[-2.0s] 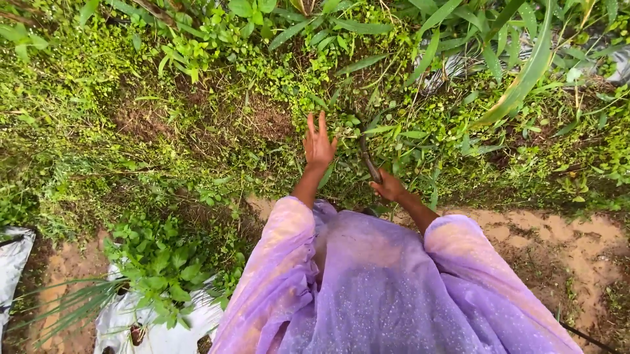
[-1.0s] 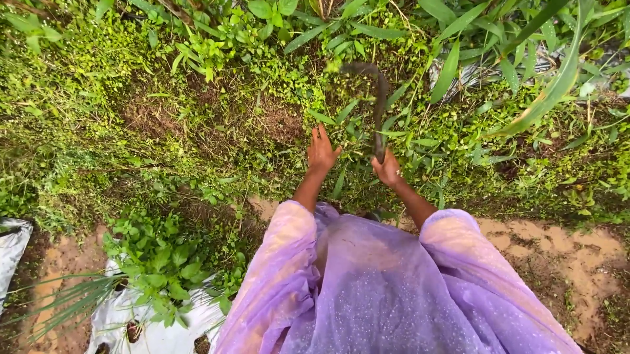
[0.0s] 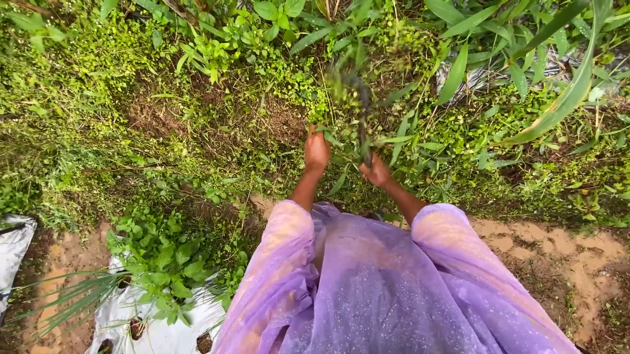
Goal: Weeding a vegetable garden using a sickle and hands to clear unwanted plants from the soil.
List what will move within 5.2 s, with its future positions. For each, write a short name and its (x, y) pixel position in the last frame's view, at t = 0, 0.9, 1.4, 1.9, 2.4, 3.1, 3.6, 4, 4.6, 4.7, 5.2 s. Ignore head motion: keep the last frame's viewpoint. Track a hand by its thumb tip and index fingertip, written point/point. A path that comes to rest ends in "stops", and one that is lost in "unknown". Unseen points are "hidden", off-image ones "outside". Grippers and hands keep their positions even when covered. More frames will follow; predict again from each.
curved metal sickle: (363, 113) (368, 106) (359, 127) (358, 134) (358, 138) (356, 138) (408, 93) (365, 144) (358, 154) (362, 151) (364, 142)
left hand: (324, 141)/(325, 135) (321, 124)/(331, 110) (326, 135)/(332, 103) (331, 137)/(335, 116) (333, 131)/(323, 117) (335, 137)/(330, 141) (341, 159)/(333, 156) (339, 153)/(333, 153) (333, 148)/(310, 125) (340, 143)/(314, 127) (352, 152)/(328, 149)
right hand: (361, 162)/(363, 158) (359, 161)/(360, 161) (354, 172)/(359, 167) (357, 174)/(358, 169) (359, 176)/(364, 166) (362, 174)/(363, 165) (370, 144)/(374, 140) (374, 181)/(381, 166) (379, 199)/(387, 178) (378, 191)/(384, 177) (380, 184)/(388, 169)

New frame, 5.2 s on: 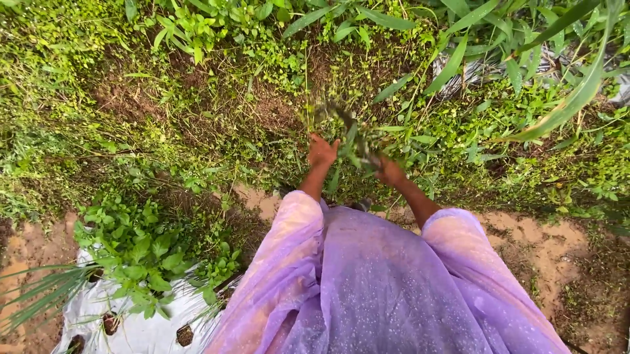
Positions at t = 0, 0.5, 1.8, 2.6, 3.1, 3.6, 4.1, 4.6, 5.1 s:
curved metal sickle: (352, 130) (397, 85) (401, 95) (437, 71) (390, 120) (387, 147) (409, 102) (377, 149) (426, 98)
left hand: (340, 140)/(315, 137) (338, 148)/(330, 153) (355, 115)/(345, 142) (346, 132)/(345, 140) (346, 136)/(345, 143) (349, 141)/(344, 148) (349, 143)/(346, 151) stops
right hand: (369, 173)/(376, 158) (368, 140)/(375, 133) (393, 146)/(404, 142) (405, 128)/(414, 124) (405, 160)/(405, 161) (393, 190)/(400, 180) (409, 150)/(417, 139) (390, 185)/(398, 173) (391, 144)/(400, 140)

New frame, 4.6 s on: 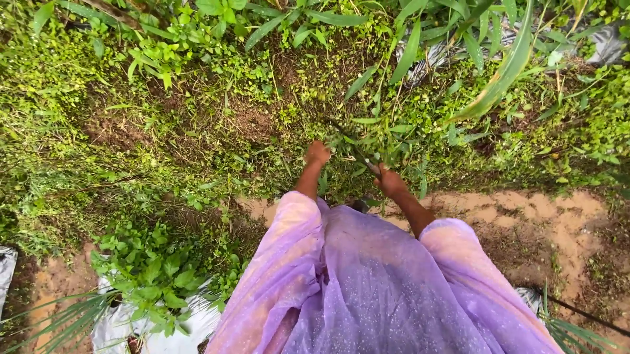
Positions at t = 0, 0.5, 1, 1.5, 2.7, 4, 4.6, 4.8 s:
curved metal sickle: (354, 148) (391, 92) (355, 123) (342, 144) (343, 145) (322, 108) (339, 143) (342, 116)
left hand: (330, 148)/(327, 155) (331, 147)/(331, 157) (317, 150)/(319, 167) (292, 146)/(277, 153) (300, 132)/(300, 143) (300, 156)/(299, 165) (283, 136)/(274, 148) (316, 128)/(298, 141)
right hand: (372, 181)/(378, 169) (363, 141)/(373, 136) (360, 164)/(371, 148) (364, 181)/(368, 169) (351, 165)/(356, 152) (329, 139)/(334, 133) (350, 162)/(354, 151) (361, 160)/(367, 151)

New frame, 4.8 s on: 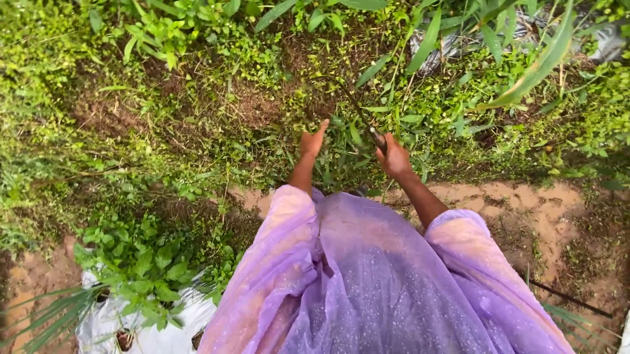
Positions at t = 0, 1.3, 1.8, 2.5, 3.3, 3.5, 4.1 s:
curved metal sickle: (356, 108) (374, 122) (377, 138) (391, 156) (400, 165) (369, 137) (366, 151)
left hand: (328, 119)/(305, 132) (346, 141)/(325, 134) (348, 145)/(326, 138) (341, 152)/(324, 141) (343, 162)/(329, 152) (337, 168)/(324, 160) (306, 172)/(285, 171)
right hand: (374, 153)/(380, 144) (393, 163)/(396, 148) (401, 173)/(404, 165) (404, 179)/(408, 167) (410, 183)/(414, 175) (392, 167)/(394, 156) (392, 176)/(394, 163)

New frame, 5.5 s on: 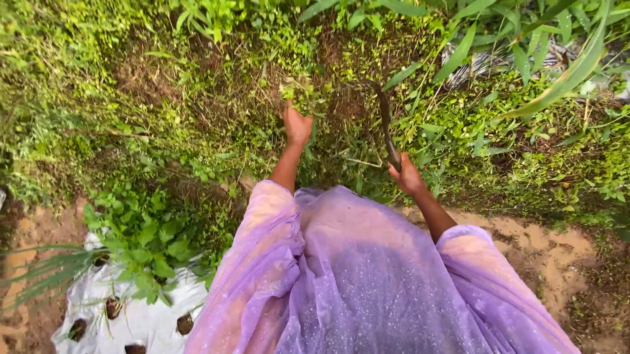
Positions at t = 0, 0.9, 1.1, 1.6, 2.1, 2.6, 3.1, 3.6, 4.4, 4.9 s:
curved metal sickle: (385, 116) (354, 82) (377, 90) (360, 90) (304, 77) (309, 80) (341, 102) (350, 100) (337, 90) (346, 102)
bunch of cut green weeds: hidden hidden hidden hidden (253, 68) (254, 122) (241, 162) (257, 129) (225, 79) (241, 72)
left hand: (310, 115)/(287, 99) (274, 56)/(301, 31) (268, 63)/(289, 39) (258, 81)/(274, 65) (244, 108)/(250, 88) (243, 144)/(237, 121) (234, 180)/(216, 164) (247, 147)/(239, 122) (207, 91)/(210, 67) (214, 86)/(225, 67)
right hand: (387, 167)/(395, 160) (318, 126)/(321, 127) (318, 116)/(324, 114) (301, 111)/(305, 112) (274, 123)/(275, 121) (291, 123)/(292, 126) (310, 147)/(313, 146) (317, 144)/(319, 144) (278, 102)/(286, 100) (287, 99)/(293, 101)

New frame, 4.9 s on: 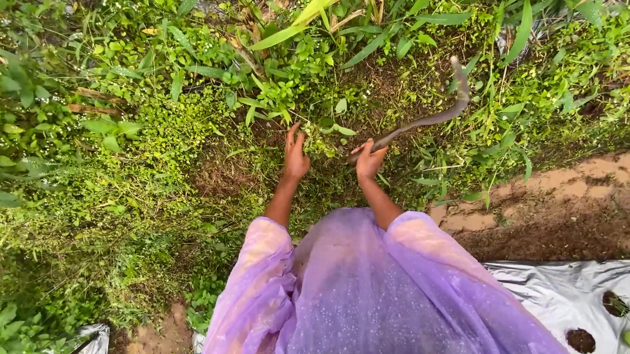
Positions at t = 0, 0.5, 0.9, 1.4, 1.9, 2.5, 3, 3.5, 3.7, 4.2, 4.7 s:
curved metal sickle: (433, 119) (405, 103) (359, 125) (353, 142) (349, 151) (345, 161) (418, 104) (379, 110) (418, 108) (405, 102) (377, 109)
bunch of cut green weeds: (323, 136) (354, 125) (355, 134) (360, 131) (346, 141) stops
left hand: (302, 158)/(308, 138) (324, 132)/(338, 121) (330, 131)/(347, 121) (330, 134)/(345, 123) (316, 151)/(329, 138) (313, 140)/(328, 115) (311, 126)/(336, 99) (309, 134)/(325, 111) (309, 137)/(324, 116) (311, 144)/(322, 118) (311, 152)/(320, 128)
right hand: (370, 141)/(375, 140) (362, 148)/(366, 140) (342, 172)/(341, 169) (343, 169)/(344, 166) (337, 166)/(335, 184) (341, 176)/(340, 172) (363, 146)/(373, 135) (358, 163)/(363, 151) (365, 147)/(369, 140) (367, 149)/(369, 144) (362, 160)/(364, 153)

